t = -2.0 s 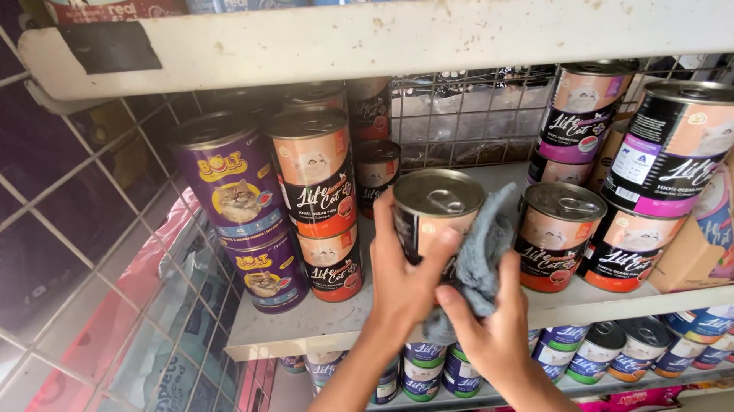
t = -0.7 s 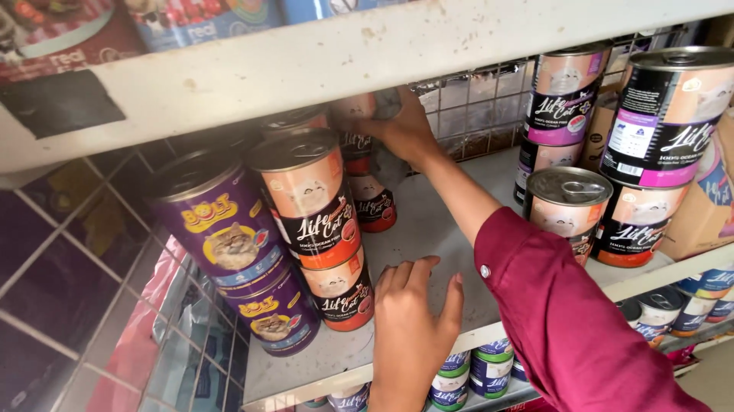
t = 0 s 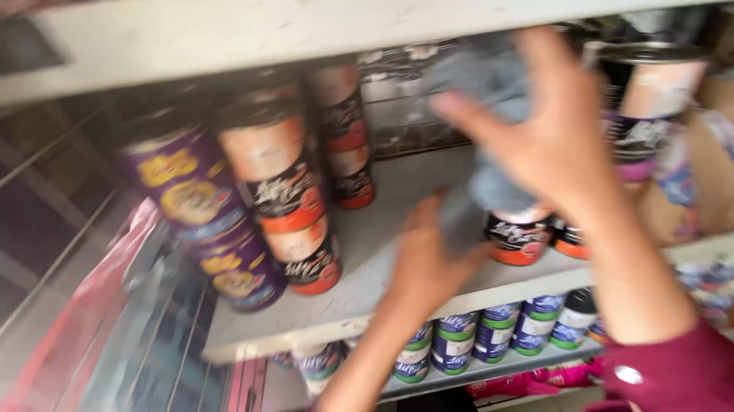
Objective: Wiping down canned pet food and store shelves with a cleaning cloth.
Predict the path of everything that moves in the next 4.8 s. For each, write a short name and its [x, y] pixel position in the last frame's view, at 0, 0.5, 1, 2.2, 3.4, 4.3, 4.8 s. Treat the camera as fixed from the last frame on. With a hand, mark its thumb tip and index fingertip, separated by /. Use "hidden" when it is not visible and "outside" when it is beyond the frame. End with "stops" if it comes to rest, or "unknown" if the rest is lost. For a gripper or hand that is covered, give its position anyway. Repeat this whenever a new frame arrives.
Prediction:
blue-grey cleaning cloth: [487, 109] [523, 188] [508, 224] [443, 213] [433, 220] [459, 236] [459, 263]
orange and black Life Cat can: [518, 229] [467, 228] [455, 273] [410, 227] [359, 194] stops
purple and black Life Cat can: [645, 109] [645, 109] [645, 109] [645, 109] [645, 109] [516, 78] [489, 167]
left hand: [488, 247]/[438, 189] [474, 189]/[478, 187] [493, 273]/[444, 213] [416, 213]/[372, 185] [420, 261]/[410, 241] [556, 101]/[476, 63] [507, 188]/[455, 145]
right hand: [448, 111]/[494, 40] [477, 221]/[513, 165] [447, 193]/[465, 208] [416, 225]/[416, 176] [432, 231]/[443, 189] [458, 256]/[464, 220] [467, 288]/[467, 246]

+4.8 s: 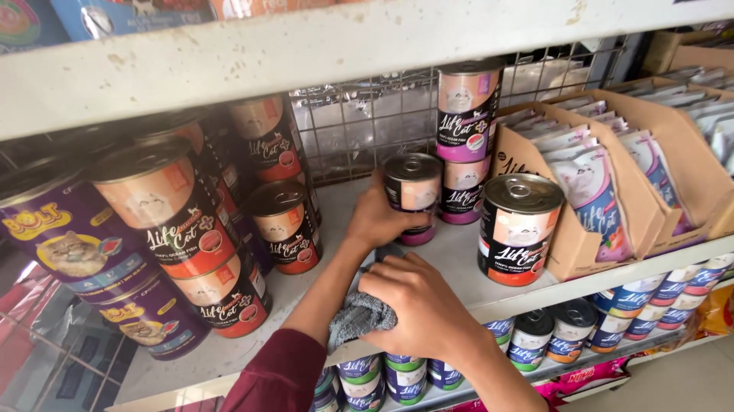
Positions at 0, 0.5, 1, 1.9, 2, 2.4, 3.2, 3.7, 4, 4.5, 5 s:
blue-grey cleaning cloth: [359, 309] [350, 290] [345, 292] [324, 271] [350, 270] [391, 292] [289, 171] [291, 175] [339, 255] [360, 274] [410, 278]
orange and black Life Cat can: [517, 230] [517, 230] [468, 217] [338, 327] [323, 309] [325, 264] [254, 161] [254, 155] [260, 159] stops
left hand: [428, 220]/[382, 176] [531, 224]/[478, 146] [477, 211]/[423, 173] [311, 283]/[328, 244] [294, 288]/[310, 235] [273, 288]/[269, 209] [296, 357]/[281, 329] [295, 355]/[279, 365] [290, 352]/[285, 357] [295, 354]/[288, 362] [314, 339]/[307, 341]
right hand: [368, 336]/[366, 291] [371, 316]/[371, 270] [378, 291]/[381, 259] [299, 288]/[310, 277] [323, 292]/[333, 272] [352, 312]/[353, 259] [239, 194]/[267, 132] [248, 192]/[286, 146] [308, 280]/[348, 224] [343, 291]/[355, 270] [394, 265]/[408, 246]

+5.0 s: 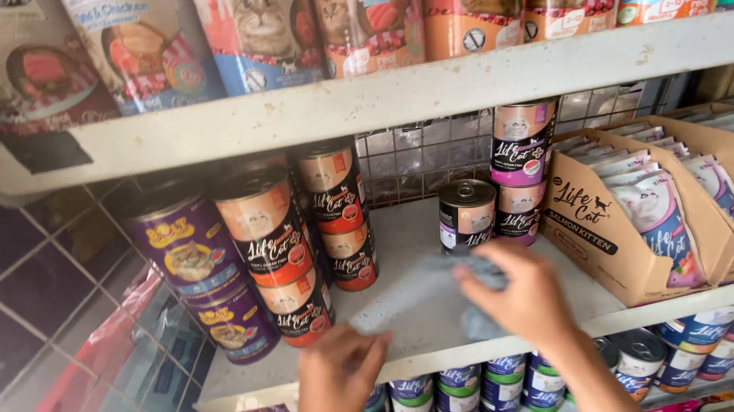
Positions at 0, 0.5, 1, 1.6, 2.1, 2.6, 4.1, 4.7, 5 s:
blue-grey cleaning cloth: [473, 286] [579, 259] [430, 233] [424, 232] [486, 249] [430, 278] [483, 298] [544, 199] [481, 228]
purple and black Life Cat can: [467, 217] [468, 231] [450, 285] [450, 273] [446, 257] [394, 279] [354, 284] stops
purple and black Life Cat can: [522, 142] [522, 142] [522, 142] [522, 142] [522, 142] [522, 142] [492, 133] [505, 266] [485, 280]
left hand: [384, 341]/[376, 344] [492, 245]/[442, 211] [458, 290]/[447, 250] [451, 276]/[447, 240] [467, 260]/[440, 226] [389, 280]/[389, 221] [517, 124]/[468, 124] [531, 283]/[470, 222] [506, 298]/[455, 254]
right hand: [458, 274]/[469, 258] [564, 237]/[571, 205] [419, 272]/[437, 229] [421, 245]/[436, 222] [471, 212]/[455, 218] [395, 308]/[402, 239] [462, 273]/[472, 245] [560, 174]/[536, 171] [461, 272]/[484, 230]

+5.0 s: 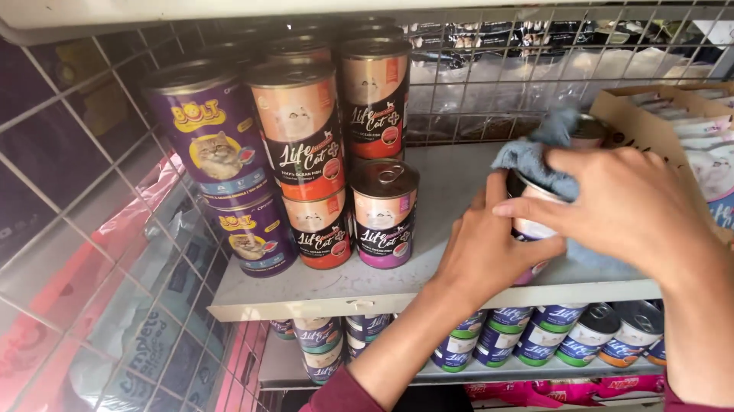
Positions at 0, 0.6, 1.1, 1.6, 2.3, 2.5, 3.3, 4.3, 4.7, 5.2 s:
blue-grey cleaning cloth: [545, 166] [513, 196] [567, 237] [581, 251] [574, 206] stops
purple and black Life Cat can: [537, 223] [511, 232] [526, 218] [488, 178] [485, 125] [433, 99] [378, 109] [393, 117] [390, 114] [388, 122]
left hand: [561, 243]/[506, 192] [523, 252]/[486, 193] [527, 277]/[485, 183] [522, 234]/[417, 135] [393, 292]/[382, 270] [383, 294]/[372, 276] [377, 292]/[369, 273] [380, 292]/[374, 277] stops
right hand: [511, 211]/[543, 171] [483, 203]/[517, 184] [580, 160]/[547, 164] [555, 195]/[562, 181] [484, 131]/[519, 61] [424, 92]/[452, 30] [368, 143]/[410, 60] [382, 203]/[401, 154] [387, 189]/[398, 152] [370, 214]/[414, 133]

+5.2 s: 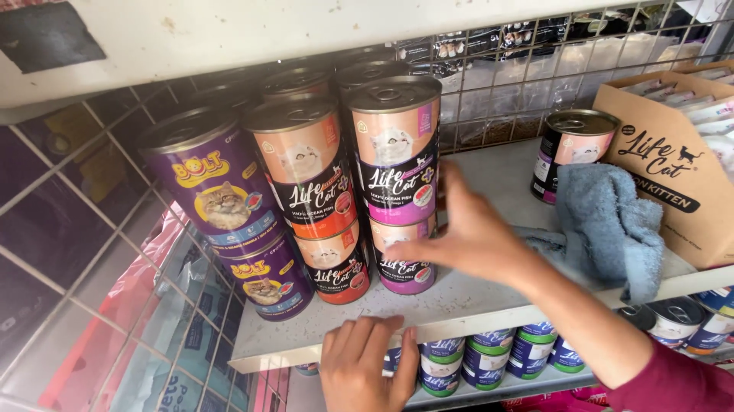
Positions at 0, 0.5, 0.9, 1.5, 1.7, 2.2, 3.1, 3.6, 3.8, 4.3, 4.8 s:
blue-grey cleaning cloth: [606, 227] [606, 227] [606, 227] [606, 227] [606, 227] [606, 227] [606, 227] [606, 227] [606, 227] [606, 227] [607, 245]
orange and black Life Cat can: hidden [393, 207] [393, 207] [380, 201] [377, 199] [371, 196] [407, 217] [429, 194] [513, 202] [551, 210] [560, 214]
orange and black Life Cat can: [367, 73] [367, 73] [367, 73] [367, 73] [367, 73] [371, 129] [408, 128] [451, 103] [519, 104] [583, 112] [595, 112]
purple and black Life Cat can: [405, 252] [503, 234] [508, 243] [443, 256] [441, 259] [444, 254] [445, 261] [453, 264] [451, 265] [456, 265] [480, 249]
purple and black Life Cat can: [397, 151] [526, 129] [531, 137] [434, 156] [429, 159] [441, 159] [459, 166] [464, 167] [457, 169] [456, 166] [484, 149]
left hand: [409, 330]/[400, 320] [415, 321]/[405, 327] [431, 305]/[415, 300] [470, 266]/[376, 194] [468, 270]/[375, 202] [479, 267]/[389, 193] [478, 280]/[394, 195] [484, 278]/[396, 196] [484, 278]/[395, 199] [493, 275]/[400, 194] [520, 266]/[427, 175]
right hand: [390, 251]/[424, 158] [490, 239]/[504, 180] [492, 240]/[508, 178] [512, 211]/[494, 157] [473, 182]/[453, 139] [407, 186]/[387, 151] [453, 206]/[437, 176] [485, 196]/[471, 170] [500, 200]/[490, 149] [555, 208]/[545, 153] [616, 272]/[613, 228]

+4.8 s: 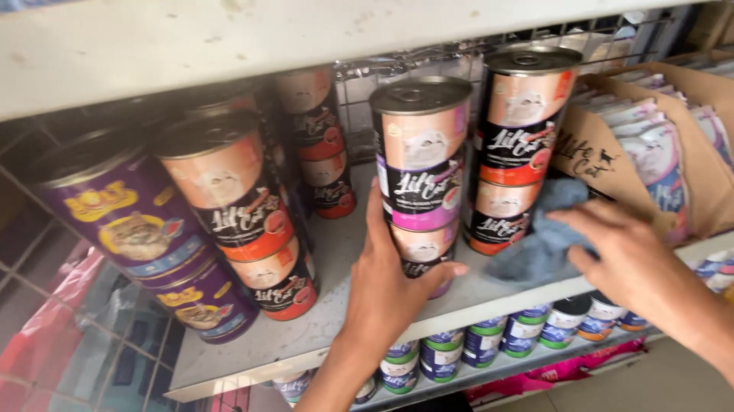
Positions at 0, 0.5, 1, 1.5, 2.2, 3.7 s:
blue-grey cleaning cloth: [545, 240] [641, 348] [576, 277] [580, 277] [584, 270] [454, 291]
orange and black Life Cat can: [502, 213] [502, 213] [505, 208] [555, 220] [568, 206] [578, 203]
orange and black Life Cat can: [523, 117] [523, 117] [528, 113] [595, 123] [597, 112] [614, 101]
purple and black Life Cat can: [424, 254] [426, 247] [432, 247] [471, 229] [494, 216] [519, 217]
purple and black Life Cat can: [421, 154] [418, 148] [426, 149] [482, 133] [505, 126] [525, 116]
left hand: [463, 268]/[369, 181] [453, 266]/[377, 188] [462, 265]/[402, 212] [499, 247]/[443, 199] [523, 236]/[467, 181] [456, 287]/[406, 189]
right hand: [556, 264]/[552, 222] [690, 342]/[670, 322] [483, 205]/[523, 148] [533, 218]/[565, 183] [541, 211]/[610, 164] [410, 184]/[421, 184]

